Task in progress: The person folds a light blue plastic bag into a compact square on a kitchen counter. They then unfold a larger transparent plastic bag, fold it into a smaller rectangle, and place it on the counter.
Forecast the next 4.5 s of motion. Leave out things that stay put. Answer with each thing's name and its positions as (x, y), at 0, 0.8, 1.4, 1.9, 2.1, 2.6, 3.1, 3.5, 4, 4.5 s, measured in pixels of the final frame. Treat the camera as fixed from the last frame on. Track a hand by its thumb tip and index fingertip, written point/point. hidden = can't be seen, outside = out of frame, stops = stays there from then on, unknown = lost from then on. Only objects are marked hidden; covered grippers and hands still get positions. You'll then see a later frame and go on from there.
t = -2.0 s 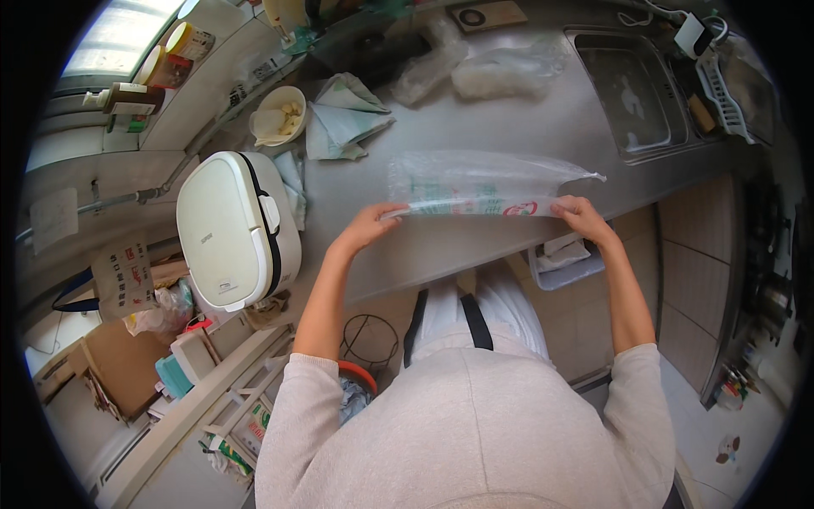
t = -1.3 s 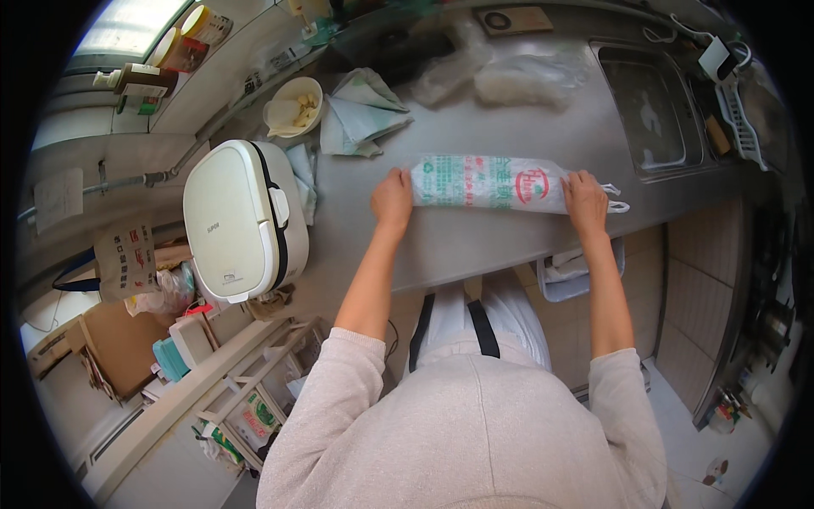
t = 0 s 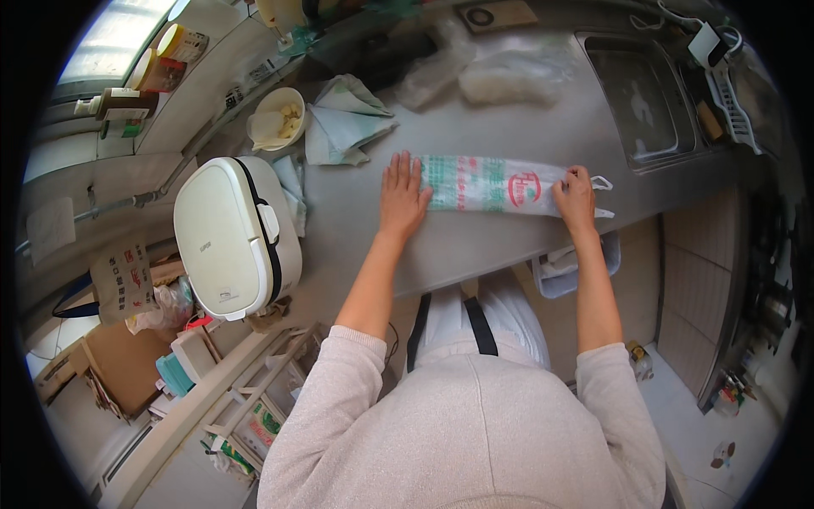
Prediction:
clear plastic bag with red and green print: (490, 185) (512, 183) (515, 185) (506, 187) (508, 187) (499, 184) (514, 183) (510, 186) (510, 186) (493, 195)
left hand: (429, 189)/(416, 160) (444, 207)/(431, 180) (442, 210)/(433, 181) unknown
right hand: (561, 182)/(565, 183) (460, 196)/(465, 166) (449, 202)/(458, 166) (520, 179)/(538, 149) (552, 172)/(573, 146) (491, 188)/(505, 154) (467, 195)/(473, 162) (542, 171)/(556, 144) (574, 166)/(591, 141) (552, 149)/(552, 146)

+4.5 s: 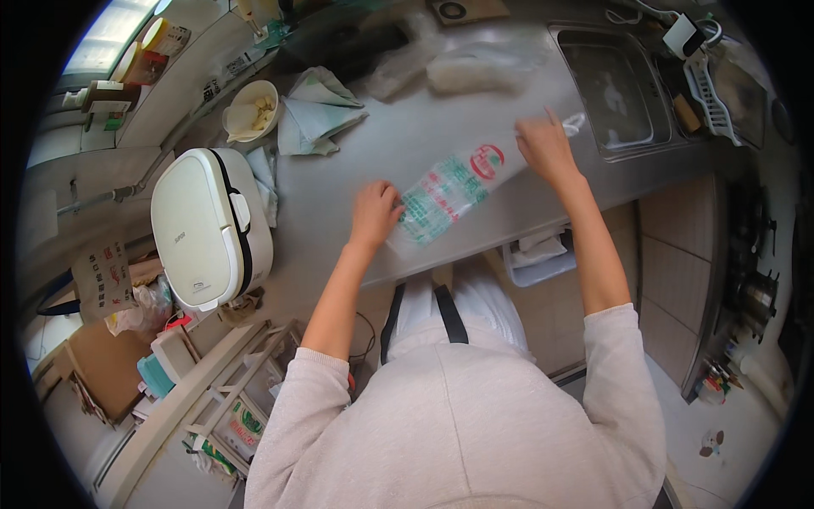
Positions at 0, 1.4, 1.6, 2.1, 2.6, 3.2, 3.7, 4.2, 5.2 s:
clear plastic bag with red and green print: (462, 182) (415, 177) (415, 172) (407, 165) (412, 169) (408, 160) stops
left hand: (400, 209)/(394, 195) (411, 250)/(422, 227) (417, 248)/(427, 223) (412, 248)/(408, 218) (405, 241)/(409, 222) (401, 206)/(395, 213) (404, 214)/(395, 190) (430, 219)/(428, 189) (399, 216)/(393, 188)
right hand: (521, 137)/(522, 134) (457, 238)/(444, 225) (460, 232)/(447, 217) (449, 211)/(433, 196) (455, 222)/(441, 211) (443, 202)/(453, 206) (442, 204)/(451, 205) (437, 207)/(446, 197) (419, 211)/(426, 178)

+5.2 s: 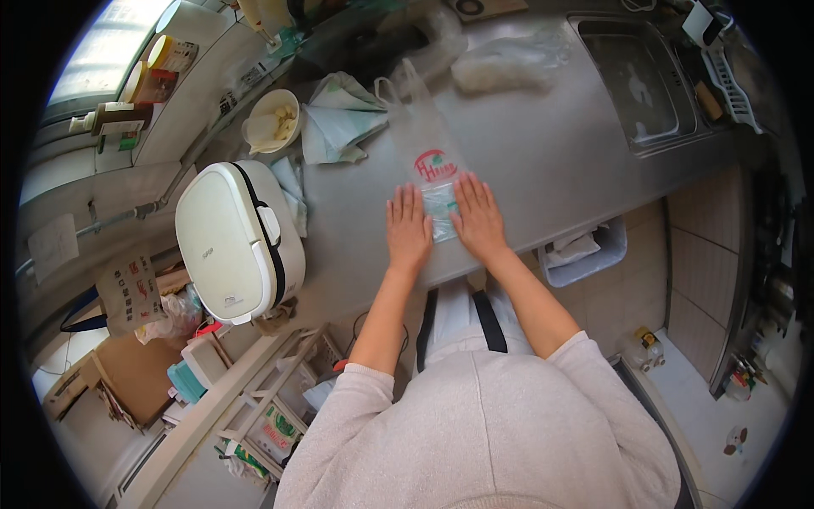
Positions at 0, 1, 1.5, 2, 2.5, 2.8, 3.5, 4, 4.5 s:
left hand: (431, 221)/(424, 193) (450, 226)/(463, 210) (454, 199)/(448, 201) (455, 193)/(445, 195) (475, 222)/(470, 186) (478, 222)/(470, 185) (475, 226)/(470, 189) (469, 242)/(462, 208) (464, 239)/(456, 209)
right hand: (452, 215)/(457, 182) (477, 228)/(476, 216) (477, 199)/(483, 200) (475, 190)/(484, 196) (475, 189)/(484, 196) (503, 182)/(498, 194) (480, 244)/(479, 207) (471, 237)/(473, 199) (487, 224)/(492, 191)

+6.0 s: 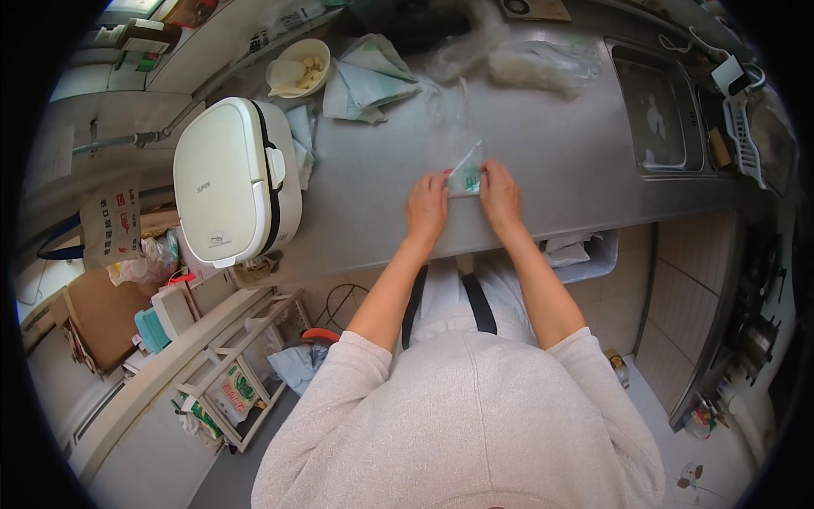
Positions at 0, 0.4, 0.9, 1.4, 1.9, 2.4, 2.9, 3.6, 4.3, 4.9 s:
clear plastic bag with red and green print: (463, 162) (464, 159) (461, 160) (469, 162) (467, 177) (462, 169) (466, 166) (465, 163) (456, 178) (439, 175)
left hand: (445, 189)/(444, 179) (466, 207)/(464, 177) (473, 213)/(467, 177) (469, 214)/(469, 179) (449, 202)/(456, 184) (441, 181)/(438, 159) (457, 190)/(459, 164) (463, 198)/(458, 164) (430, 213)/(420, 186) (443, 175)/(447, 172)
right hand: (483, 176)/(485, 169) (480, 176)/(482, 167) (458, 192)/(467, 154) (480, 196)/(481, 164) (474, 207)/(470, 187) (473, 170)/(479, 162) (473, 173)/(475, 167) (454, 207)/(462, 169) (467, 206)/(466, 184) (467, 191)/(474, 159)

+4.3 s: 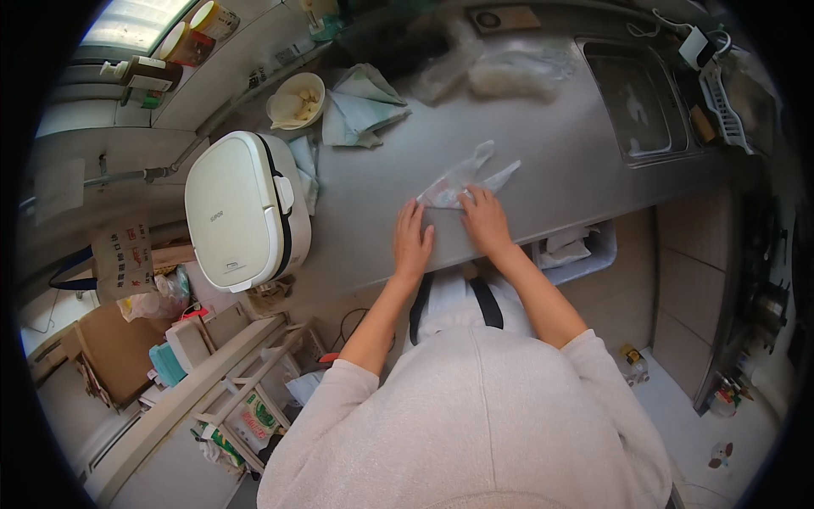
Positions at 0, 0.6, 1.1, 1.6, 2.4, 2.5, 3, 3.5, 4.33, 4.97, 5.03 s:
clear plastic bag with red and green print: (452, 191) (436, 190) (426, 190) (442, 201) (440, 182) (433, 179) (430, 169) (432, 156) (445, 151) (448, 197) (453, 193)
left hand: (431, 227)/(419, 202) (439, 190)/(443, 186) (422, 186)/(413, 176) (432, 190)/(430, 177) (433, 190)/(419, 164) (425, 187)/(408, 162) (424, 185)/(409, 158) (427, 185)/(413, 153) (449, 188)/(434, 151) (452, 223)/(450, 190) (455, 222)/(453, 201)
right hand: (465, 216)/(462, 196) (463, 201)/(465, 170) (452, 209)/(458, 190) (442, 194)/(440, 194) (445, 217)/(453, 199) (446, 228)/(451, 204) (452, 200)/(450, 190) (444, 180)/(455, 168) (453, 168)/(468, 156) (459, 206)/(461, 168) (460, 205)/(461, 169)

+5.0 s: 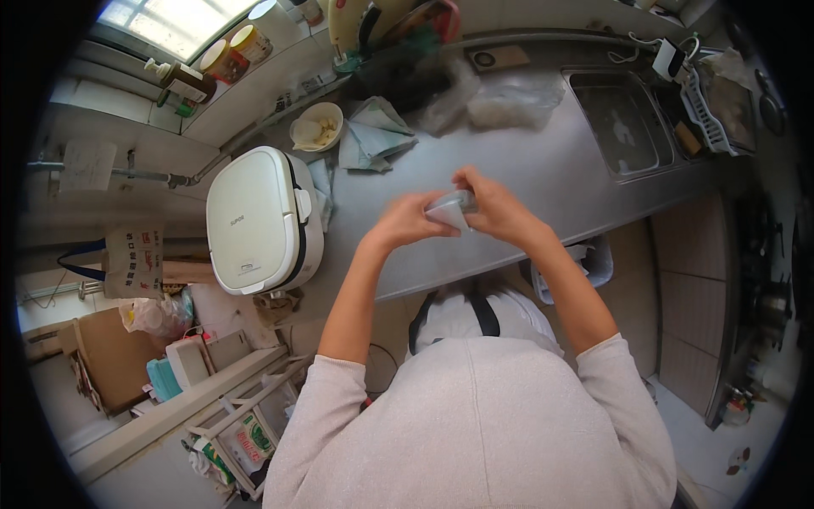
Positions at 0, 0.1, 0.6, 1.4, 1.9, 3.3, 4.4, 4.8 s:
clear plastic bag with red and green print: (450, 207) (454, 204) (460, 208) (467, 209) (460, 215) (449, 220) (449, 219) (453, 207)
left hand: (454, 232)/(452, 204) (456, 230)/(455, 214) (470, 231)/(464, 218) (470, 227)/(465, 221) (464, 227)/(461, 225) (462, 225)/(446, 219) (432, 206)/(426, 205) (460, 246)/(455, 215)
right hand: (459, 213)/(460, 180) (461, 212)/(461, 181) (461, 209)/(467, 199) (472, 218)/(481, 207) (467, 225)/(472, 211) (461, 218)/(461, 216) (462, 222)/(466, 216) (464, 244)/(459, 216)

